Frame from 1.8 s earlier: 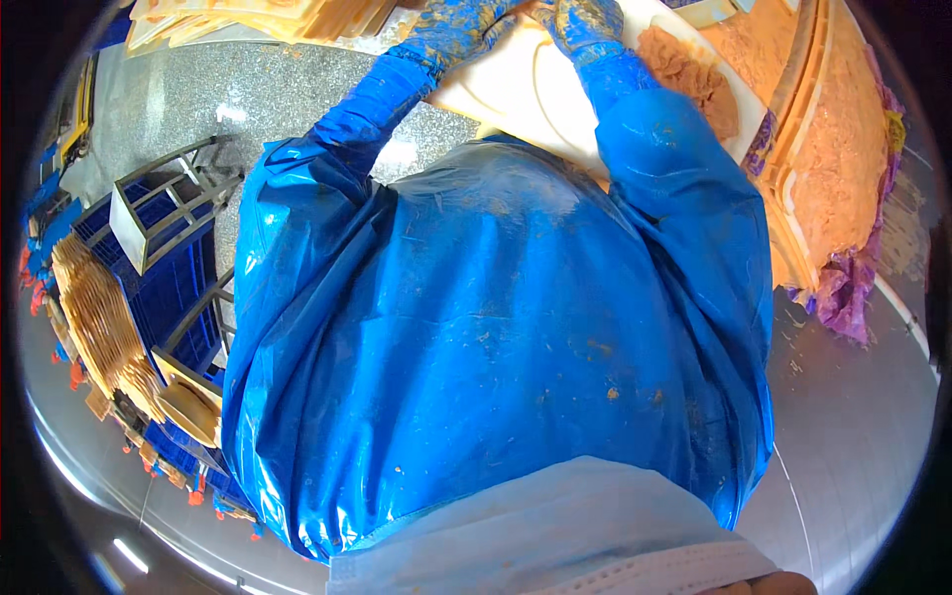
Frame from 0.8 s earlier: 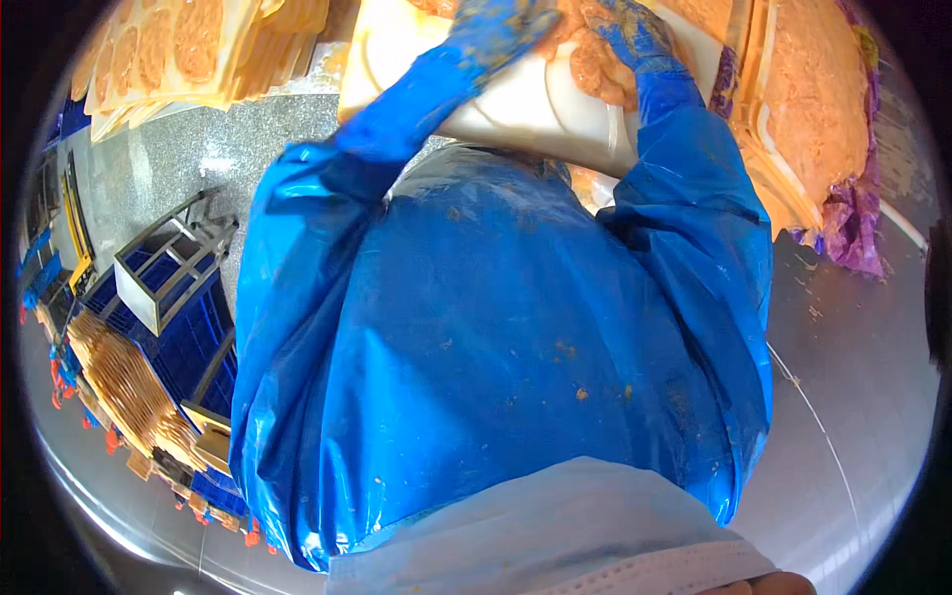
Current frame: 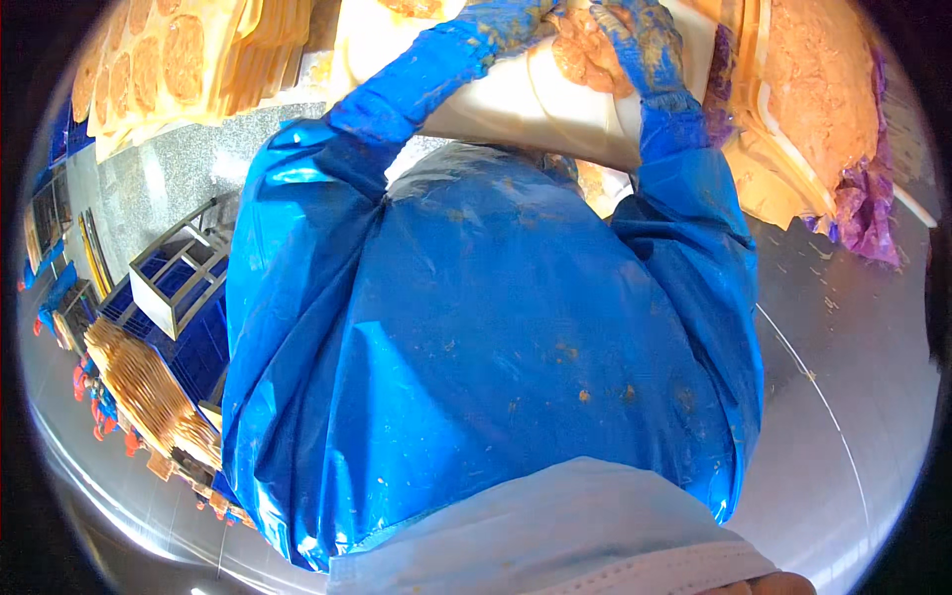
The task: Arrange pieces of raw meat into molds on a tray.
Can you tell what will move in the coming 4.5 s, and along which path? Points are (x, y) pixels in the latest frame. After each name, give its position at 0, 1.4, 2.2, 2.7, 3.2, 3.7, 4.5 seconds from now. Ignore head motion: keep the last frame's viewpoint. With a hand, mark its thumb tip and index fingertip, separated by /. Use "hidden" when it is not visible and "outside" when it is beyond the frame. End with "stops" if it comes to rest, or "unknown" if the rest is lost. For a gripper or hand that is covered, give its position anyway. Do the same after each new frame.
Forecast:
pile of raw marinated meat pieces: (589, 49) (632, 41) stops
left hand: (547, 22)/(549, 6) (473, 21)/(497, 6) outside (522, 10)/outside outside (519, 5)/outside (546, 7)/outside
right hand: (609, 14)/outside outside (556, 27)/(551, 12) (531, 25)/(542, 15) (558, 53)/(561, 39) (534, 29)/(538, 15) (672, 96)/(675, 85)

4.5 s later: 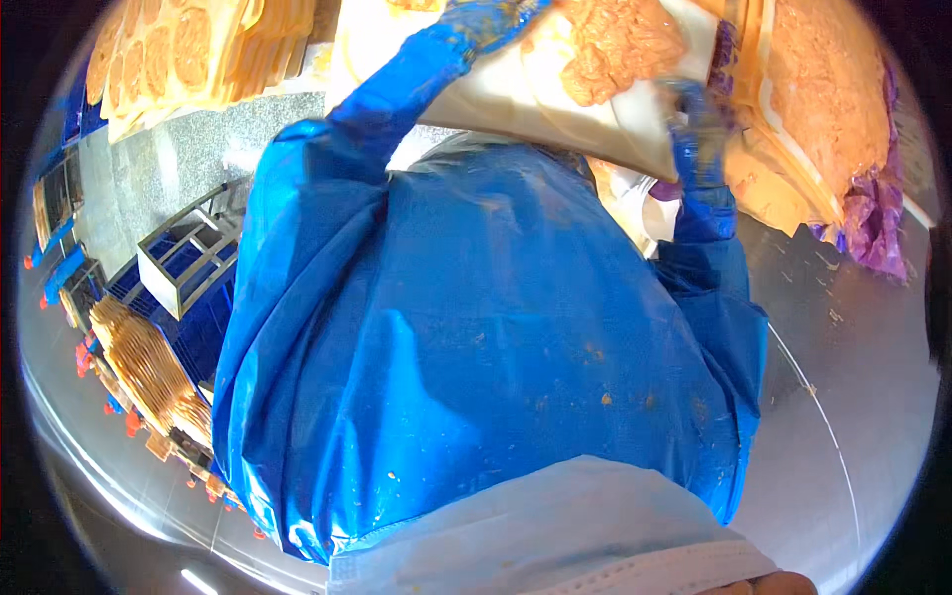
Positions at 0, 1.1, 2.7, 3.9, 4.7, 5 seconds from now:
pile of raw marinated meat pieces: (617, 42) (617, 42) (612, 55) (606, 52) (606, 52) (594, 53)
left hand: (542, 4)/outside outside outside (558, 2)/outside (509, 34)/(511, 7) (519, 56)/(526, 32)
right hand: (670, 92)/(672, 81) (495, 13)/(497, 0) (584, 26)/(573, 17) (675, 33)/(671, 24) (630, 21)/(627, 11) (578, 58)/(584, 38)

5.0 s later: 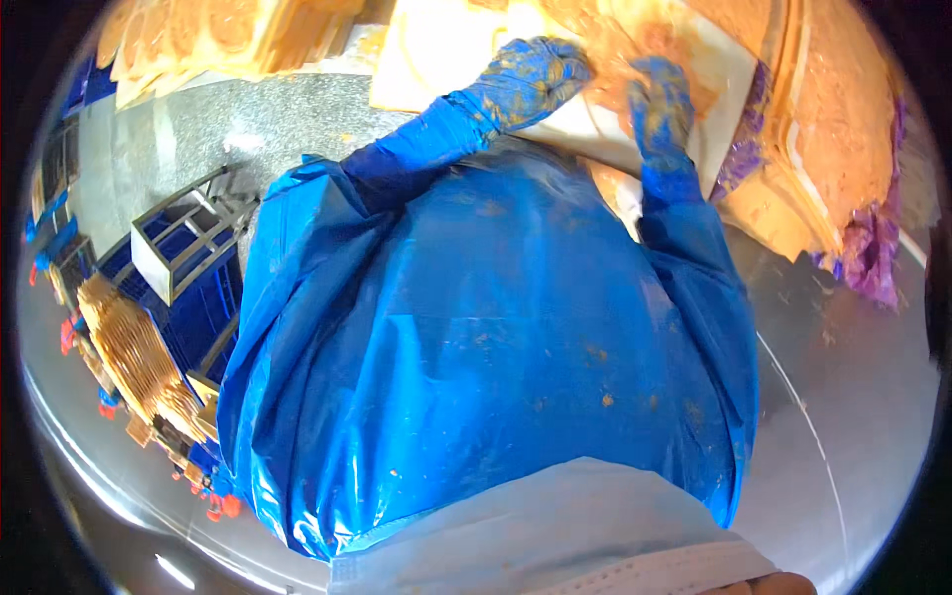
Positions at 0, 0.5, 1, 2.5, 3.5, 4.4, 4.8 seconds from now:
pile of raw marinated meat pieces: (628, 71) (643, 82) (631, 77) (675, 112) stops
raw marinated meat slice: hidden hidden hidden hidden (596, 64) (551, 75) (523, 93)
left hand: (568, 69)/(577, 46) outside (587, 58)/(589, 46) (417, 84)/(431, 47) (601, 55)/(596, 32) (501, 60)/(513, 44) (498, 88)/(522, 69)
right hand: (621, 78)/(629, 59) (703, 102)/(712, 95) (625, 31)/(635, 17) (499, 103)/(474, 90) (663, 75)/(677, 60) (576, 86)/(558, 56) (536, 109)/(521, 85)

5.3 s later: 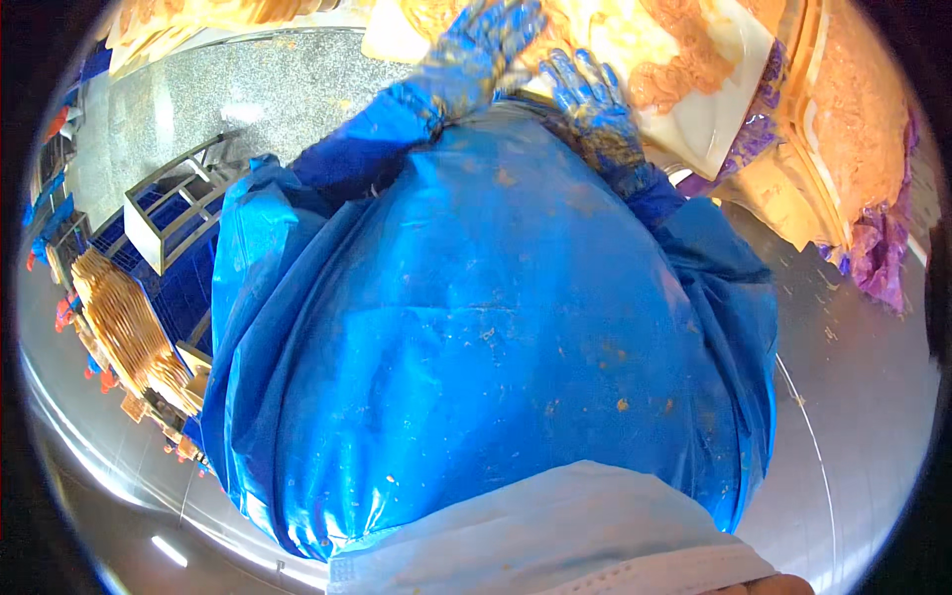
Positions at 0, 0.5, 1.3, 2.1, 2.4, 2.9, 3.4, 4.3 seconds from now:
pile of raw marinated meat pieces: (681, 65) (681, 65) (681, 65) (681, 65) (681, 65) (681, 65) (681, 65) (722, 95)
raw marinated meat slice: (538, 48) (564, 47) stops
left hand: (528, 80)/(541, 24) (524, 92)/(549, 40) (489, 33)/outside (656, 9)/outside outside (651, 33)/(661, 17) outside (688, 71)/(694, 61)
right hand: (543, 111)/(541, 66) (562, 105)/(549, 74) (548, 53)/(550, 6) (709, 70)/(713, 65) (690, 7)/outside (718, 3)/outside (660, 54)/(663, 20) (714, 96)/(720, 82)

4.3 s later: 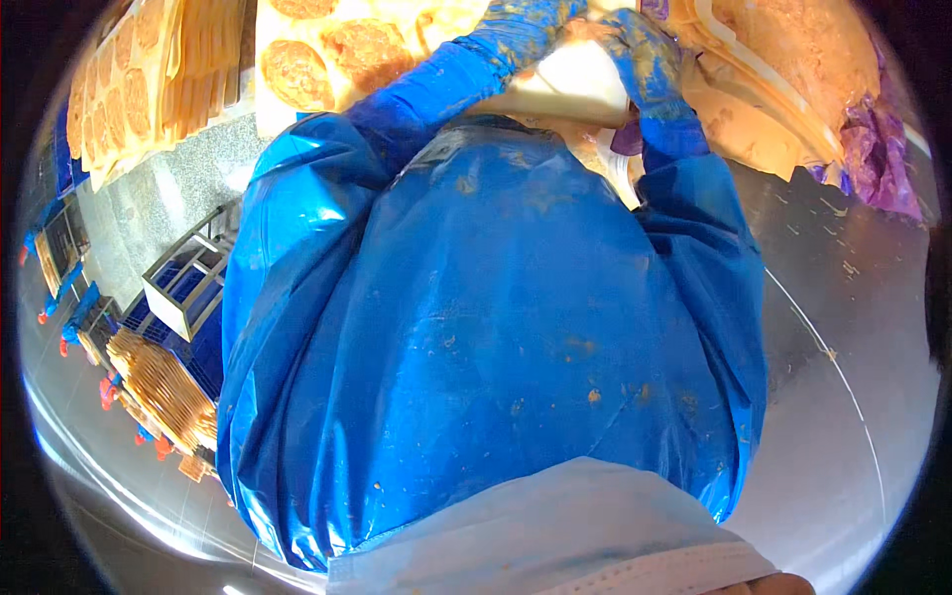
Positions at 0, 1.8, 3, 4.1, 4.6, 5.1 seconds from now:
pile of raw marinated meat pieces: (583, 30) (515, 41) (529, 31) stops
left hand: (563, 23)/(567, 10) (498, 54)/(500, 36) outside (571, 30)/(583, 5) outside (524, 14)/outside
right hand: (610, 37)/(611, 19) outside outside (612, 14)/outside (555, 22)/outside (580, 17)/outside

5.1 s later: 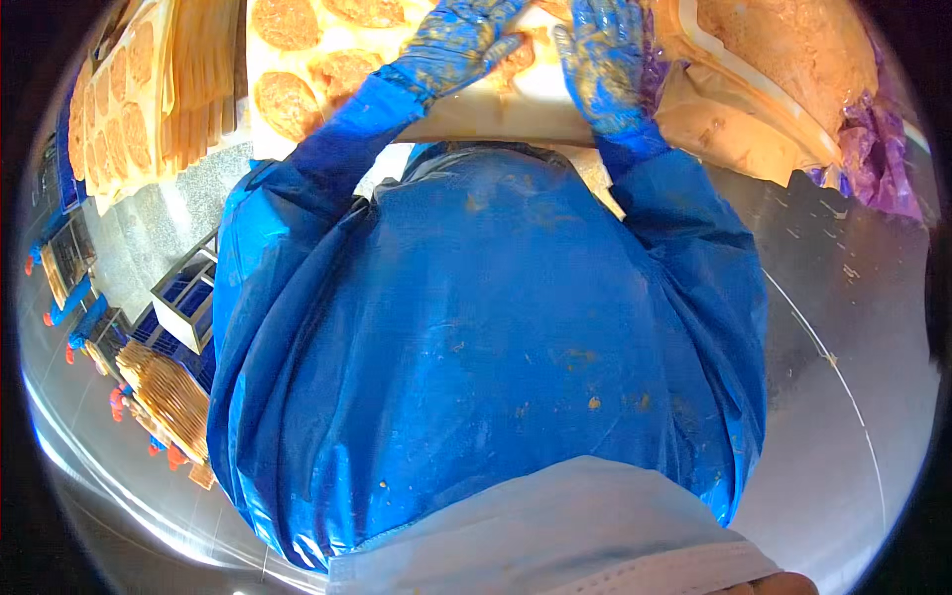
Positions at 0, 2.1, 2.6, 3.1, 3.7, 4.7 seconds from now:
small raw meat scrap: hidden (468, 87) (378, 96) (364, 90) (354, 84) hidden
left hand: (513, 35)/outside (480, 92)/(481, 78) (370, 85)/(371, 73) (349, 100)/(350, 85) (335, 89)/(340, 75) outside
right hand: (569, 35)/outside (504, 102)/(494, 90) (516, 30)/outside (507, 43)/outside outside outside

